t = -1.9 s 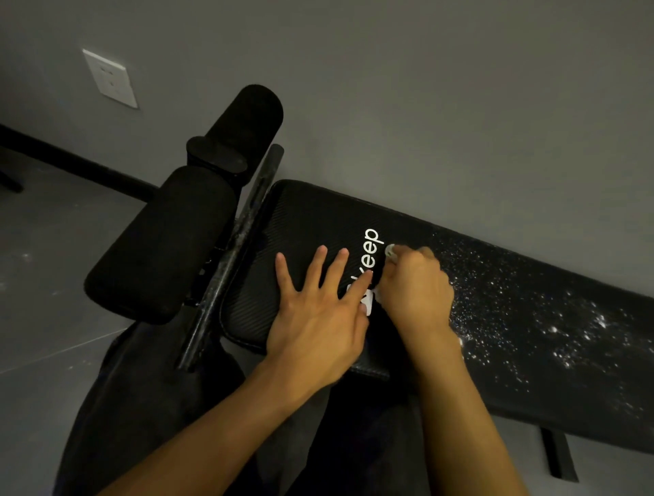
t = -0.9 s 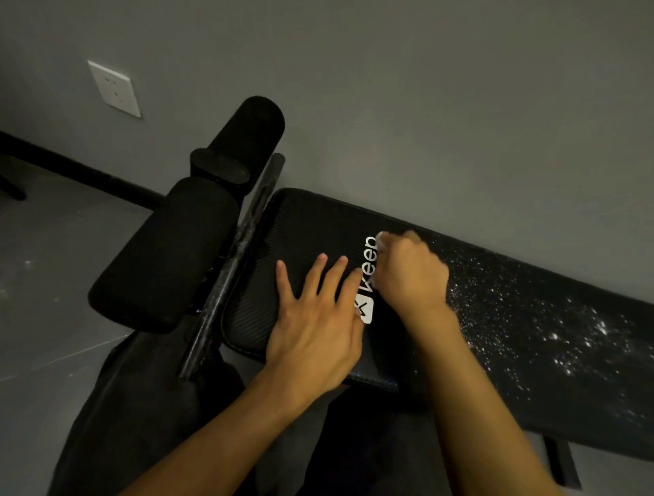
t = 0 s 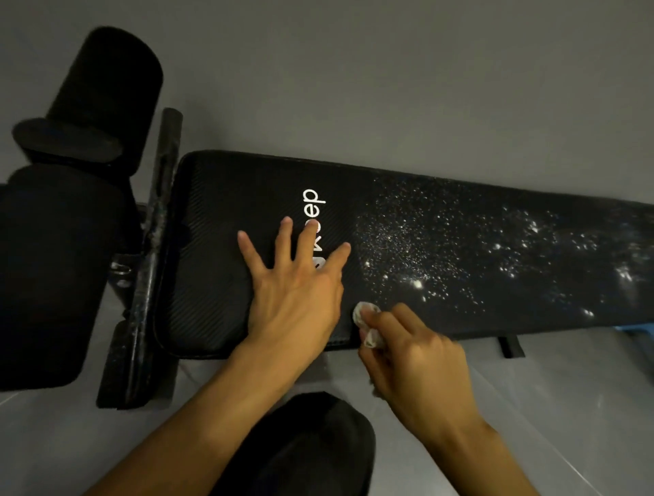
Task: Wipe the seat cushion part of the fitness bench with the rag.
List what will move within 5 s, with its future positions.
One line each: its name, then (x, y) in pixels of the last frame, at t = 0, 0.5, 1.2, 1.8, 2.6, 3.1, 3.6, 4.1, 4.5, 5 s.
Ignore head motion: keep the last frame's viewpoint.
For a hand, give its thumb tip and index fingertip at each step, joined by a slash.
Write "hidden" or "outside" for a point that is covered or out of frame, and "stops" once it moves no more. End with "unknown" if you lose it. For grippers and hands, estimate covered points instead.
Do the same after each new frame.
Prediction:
small white rag: (367, 323) (365, 304) (365, 292) (358, 216) (355, 191) (323, 176) (338, 205) (374, 315) (401, 318) (392, 286)
left hand: (335, 277)/(339, 244) (344, 268)/(347, 232) (339, 264)/(342, 228) (338, 262)/(337, 227) (338, 267)/(328, 230) (337, 269)/(327, 234) (332, 266)/(313, 232) (332, 265)/(332, 244) (350, 268)/(345, 242) (366, 256)/(362, 221)
right hand: (366, 335)/(362, 314) (373, 316)/(368, 287) (367, 322)/(369, 285) (356, 230)/(365, 210) (356, 196)/(361, 188) (328, 187)/(324, 179) (340, 204)/(332, 193) (370, 328)/(360, 305) (393, 328)/(388, 304) (388, 289)/(387, 255)

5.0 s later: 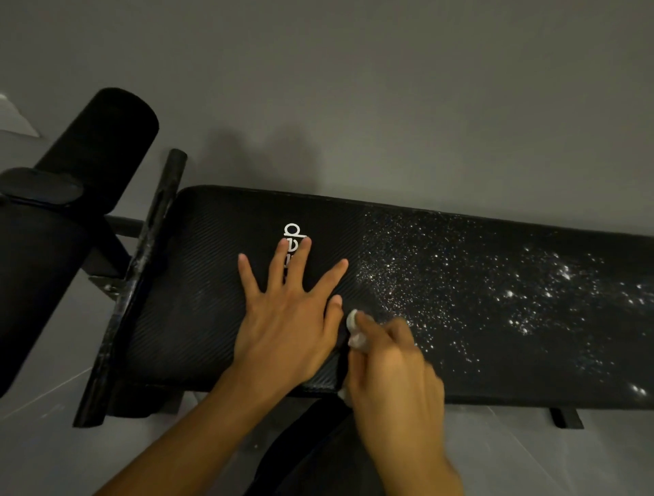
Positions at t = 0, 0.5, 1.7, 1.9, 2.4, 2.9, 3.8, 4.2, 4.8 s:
small white rag: (355, 332) (360, 270) (356, 209) (349, 267) (358, 368) (400, 378) (368, 357) (360, 373) (380, 308)
left hand: (335, 297)/(340, 258) (334, 292)/(339, 254) (331, 296)/(327, 260) (324, 294)/(327, 260) (326, 297)/(333, 267) (336, 307)/(341, 277) stops
right hand: (348, 337)/(355, 297) (356, 283)/(364, 261) (359, 219)/(360, 214) (345, 274)/(348, 256) (346, 382)/(345, 350) (391, 392)/(389, 361) (364, 368)/(358, 339) (353, 389)/(351, 355) (376, 313)/(377, 286)

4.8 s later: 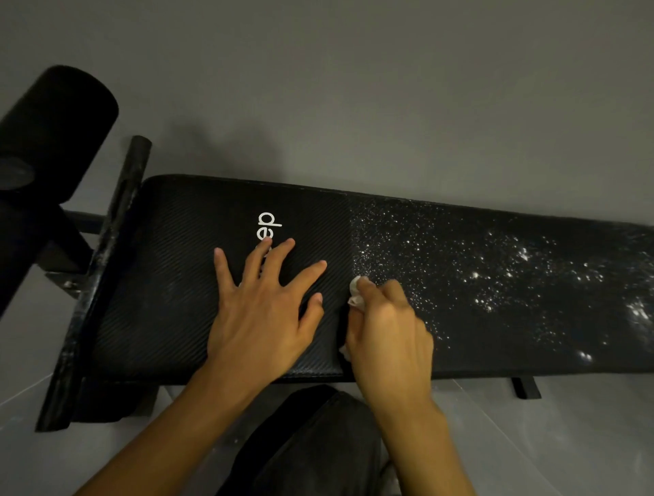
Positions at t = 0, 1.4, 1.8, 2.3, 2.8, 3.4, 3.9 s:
small white rag: (357, 292) (346, 285) (345, 262) (345, 235) (340, 201) (341, 280) (359, 351)
right hand: (352, 297)/(353, 271) (340, 296)/(343, 262) (340, 276)/(342, 242) (347, 243)/(349, 220) (347, 203)/(344, 195) (336, 292)/(337, 259) (346, 359)/(349, 321)

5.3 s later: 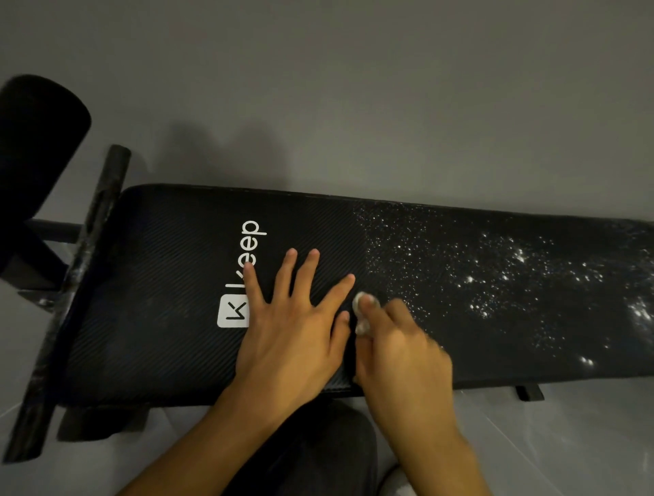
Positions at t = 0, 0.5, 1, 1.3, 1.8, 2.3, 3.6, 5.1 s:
small white rag: (362, 314) (363, 305) (364, 276) (354, 214) (356, 251) (362, 320) (388, 371) (393, 290)
left hand: (343, 311)/(344, 275) (343, 312)/(344, 275) (342, 314)/(341, 277) (342, 315)/(342, 278) (339, 315)/(333, 285) (336, 309)/(340, 283) (367, 318)/(373, 286) (371, 316)/(375, 280)
right hand: (361, 325)/(360, 303) (361, 325)/(363, 298) (370, 284)/(363, 256) (362, 220)/(355, 200) (358, 254)/(350, 235) (359, 334)/(359, 309) (386, 382)/(381, 357) (397, 296)/(392, 275)

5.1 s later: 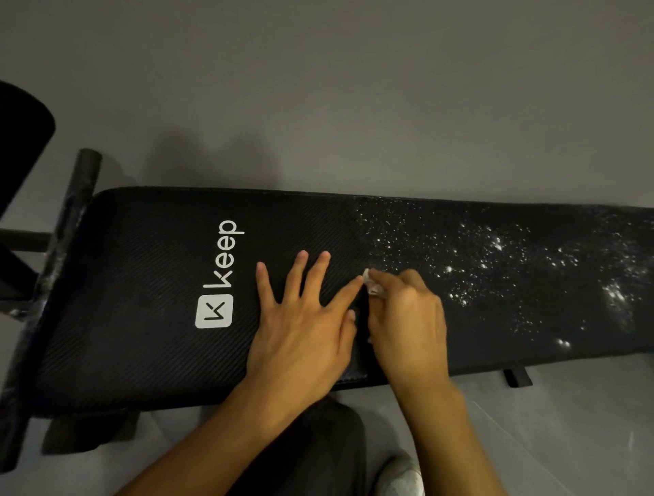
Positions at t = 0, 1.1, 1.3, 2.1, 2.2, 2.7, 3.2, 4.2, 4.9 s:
small white rag: (372, 283) (359, 232) (348, 202) (382, 364) (401, 337) (409, 300) (395, 273) (388, 261) (365, 205)
left hand: (350, 310)/(354, 274) (350, 315)/(342, 274) (349, 315)/(341, 274) (351, 327)/(358, 299) (355, 334)/(361, 301) (365, 331)/(365, 291) (384, 293)/(377, 252) (377, 290)/(361, 253) (374, 293)/(353, 256)
right hand: (377, 289)/(371, 268) (361, 236)/(355, 219) (352, 208)/(346, 202) (378, 375)/(372, 346) (397, 346)/(392, 323) (413, 302)/(407, 281) (401, 281)/(391, 261) (388, 272)/(378, 249) (370, 209)/(367, 201)

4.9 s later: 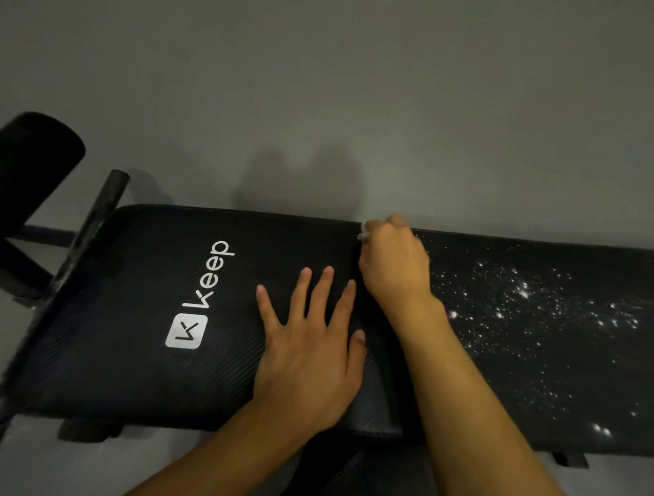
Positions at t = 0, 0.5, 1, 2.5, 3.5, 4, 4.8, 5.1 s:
small white rag: (364, 234) (365, 278) (372, 368) (414, 342) (395, 287) (393, 276) (381, 248) (394, 341)
left hand: (357, 332)/(344, 288) (350, 328)/(343, 287) (351, 333)/(360, 295) (376, 356)/(391, 317) (377, 351)/(375, 296) (377, 349)/(376, 298) stops
right hand: (369, 239)/(368, 230) (365, 282)/(365, 264) (361, 391)/(363, 364) (410, 358)/(414, 330) (398, 295)/(397, 274) (394, 280)/(387, 256) (387, 251)/(378, 238) (387, 355)/(382, 330)

